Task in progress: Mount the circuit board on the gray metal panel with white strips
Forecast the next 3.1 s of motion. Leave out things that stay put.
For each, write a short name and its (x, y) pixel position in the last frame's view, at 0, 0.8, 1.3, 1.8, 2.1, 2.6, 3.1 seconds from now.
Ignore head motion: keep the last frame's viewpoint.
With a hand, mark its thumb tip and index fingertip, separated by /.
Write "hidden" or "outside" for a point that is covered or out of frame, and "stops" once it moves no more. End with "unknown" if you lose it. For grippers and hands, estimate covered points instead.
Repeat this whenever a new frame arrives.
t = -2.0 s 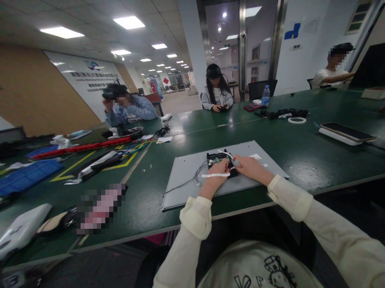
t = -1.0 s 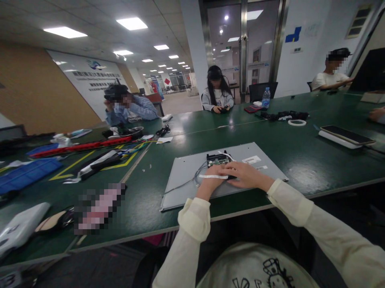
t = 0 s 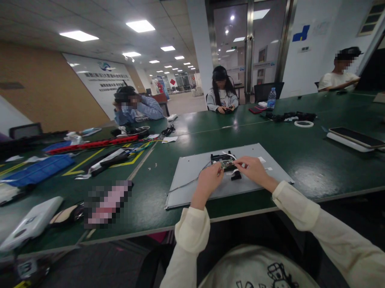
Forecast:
white strip: (228, 166) (201, 171) stops
left hand: (222, 171)/(221, 170) (200, 180)/(202, 173) (199, 181)/(202, 174) (200, 180)/(203, 172) (200, 178)/(203, 172) (206, 169)/(206, 164) (254, 176)/(252, 171)
right hand: (236, 165)/(233, 164) (209, 171)/(210, 172) (208, 176)/(208, 176) (208, 177)/(207, 178) (208, 180)/(208, 180) (210, 182)/(206, 180) (230, 159)/(224, 152)

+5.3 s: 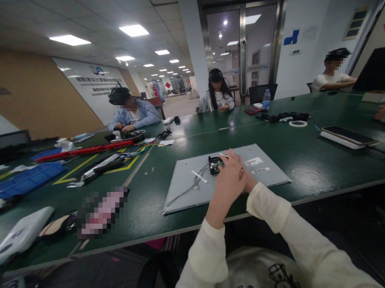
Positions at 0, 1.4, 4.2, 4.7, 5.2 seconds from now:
gray metal panel: (225, 178) (259, 157) (292, 149) stops
circuit board in black frame with cables: (218, 165) (252, 146) hidden (284, 127) (260, 136)
white strip: (199, 176) (199, 176) hidden (267, 116) (240, 134)
white strip: (237, 172) (237, 172) hidden (275, 135) (260, 146)
right hand: (223, 167)/(220, 158) (226, 155)/(226, 150) unknown

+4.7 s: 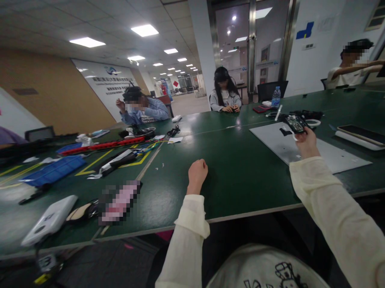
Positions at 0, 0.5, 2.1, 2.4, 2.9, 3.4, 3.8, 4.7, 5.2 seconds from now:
circuit board in black frame with cables: (295, 124) (269, 134) (232, 160) (231, 160) (232, 160) (231, 156) (231, 156) stops
white strip: (279, 113) (249, 131) (205, 164) stops
white strip: hidden hidden hidden hidden (238, 138) (210, 162) (208, 165) (212, 165) (215, 167)
white strip: (286, 132) (270, 143) (244, 168) stops
left hand: (204, 164)/(206, 167) (203, 161)/(205, 164) (226, 169)/(229, 162) (226, 169)/(229, 162) (232, 162)/(232, 160) (228, 157)/(229, 154) (227, 157)/(228, 155) (229, 156)/(228, 154) (229, 157)/(224, 147)
right hand: (306, 128)/(307, 130) (277, 133)/(278, 135) (303, 130)/(302, 130) (307, 137)/(306, 135) (247, 136)/(245, 134) (217, 163)/(215, 160) (218, 166)/(216, 158) (220, 166)/(219, 158) (244, 141)/(243, 136)

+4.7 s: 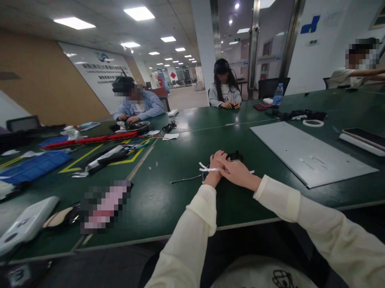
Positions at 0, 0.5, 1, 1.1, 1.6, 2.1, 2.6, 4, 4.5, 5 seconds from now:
gray metal panel: (307, 151) (307, 151) (307, 152) (307, 152) (305, 152) (299, 152) (294, 152) (261, 163) (255, 165) (250, 168)
circuit board in black frame with cables: (233, 158) (233, 161) (234, 162) (233, 162) (233, 162) (232, 162) (233, 163) (230, 153) stops
white strip: (203, 166) (203, 166) (203, 166) (203, 166) (203, 166) (203, 166) (203, 166) (198, 161) stops
white strip: (251, 172) (251, 172) (251, 172) (251, 172) (251, 172) (251, 172) (251, 172) (243, 165) stops
left hand: (229, 158)/(228, 156) (229, 159)/(224, 148) (233, 163)/(228, 153) (233, 163)/(228, 154) (232, 164)/(230, 161) (236, 169)/(231, 161) (238, 172)/(230, 162) (234, 163)/(225, 154) stops
right hand: (219, 170)/(218, 161) (246, 143)/(245, 137) (268, 146)/(271, 145) (268, 146)/(270, 144) (265, 146)/(269, 143) (260, 148)/(264, 144) (256, 150)/(260, 145) (237, 173)/(235, 159) (230, 182)/(227, 170) (233, 196)/(223, 183)

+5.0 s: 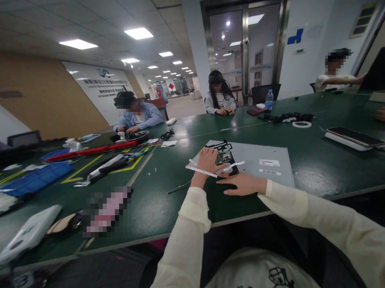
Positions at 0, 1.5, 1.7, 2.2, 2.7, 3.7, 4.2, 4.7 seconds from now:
gray metal panel: (241, 167) (229, 173) (229, 175) stops
circuit board in black frame with cables: (222, 155) (226, 162) (225, 162) (223, 165) stops
white strip: (193, 163) (200, 168) (200, 170) (203, 174) stops
white strip: (202, 170) (207, 173) (208, 175) (191, 192) (163, 227) (188, 225) (227, 207) (228, 208)
white strip: (234, 165) (236, 171) stops
left hand: (227, 164)/(219, 155) (229, 170)/(223, 163) (229, 172)/(222, 165) (208, 173)/(205, 166) (181, 195)/(182, 192) (201, 192)/(200, 183) (240, 185)/(237, 173) (240, 187)/(237, 174)
right hand: (225, 194)/(217, 183) (232, 212)/(218, 205) (233, 212)/(218, 206) (232, 212)/(219, 208) (232, 210)/(221, 208) (242, 170)/(235, 169) (242, 179)/(236, 170) (241, 186)/(237, 174)

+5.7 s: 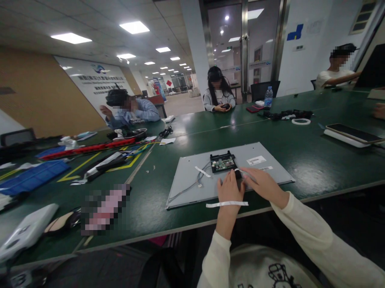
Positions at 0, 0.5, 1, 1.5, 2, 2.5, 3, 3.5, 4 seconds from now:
white strip: (227, 204) (227, 204) (226, 203) (226, 156) (224, 153) (228, 149) (229, 151) (230, 153) (231, 155)
left hand: (242, 183)/(235, 170) (237, 186)/(235, 172) (237, 184)/(235, 173) (242, 183)/(236, 173) (240, 180)/(235, 169) (220, 147)/(220, 141) (220, 151)/(223, 145) (222, 156)/(225, 153) (223, 158)/(226, 154)
right hand: (245, 178)/(239, 171) (240, 195)/(238, 192) (238, 208)/(236, 196) (240, 157)/(237, 156) (233, 150)/(232, 148) (235, 151)/(234, 148) (235, 155)/(233, 151) (237, 156)/(235, 151) (238, 156)/(235, 153)

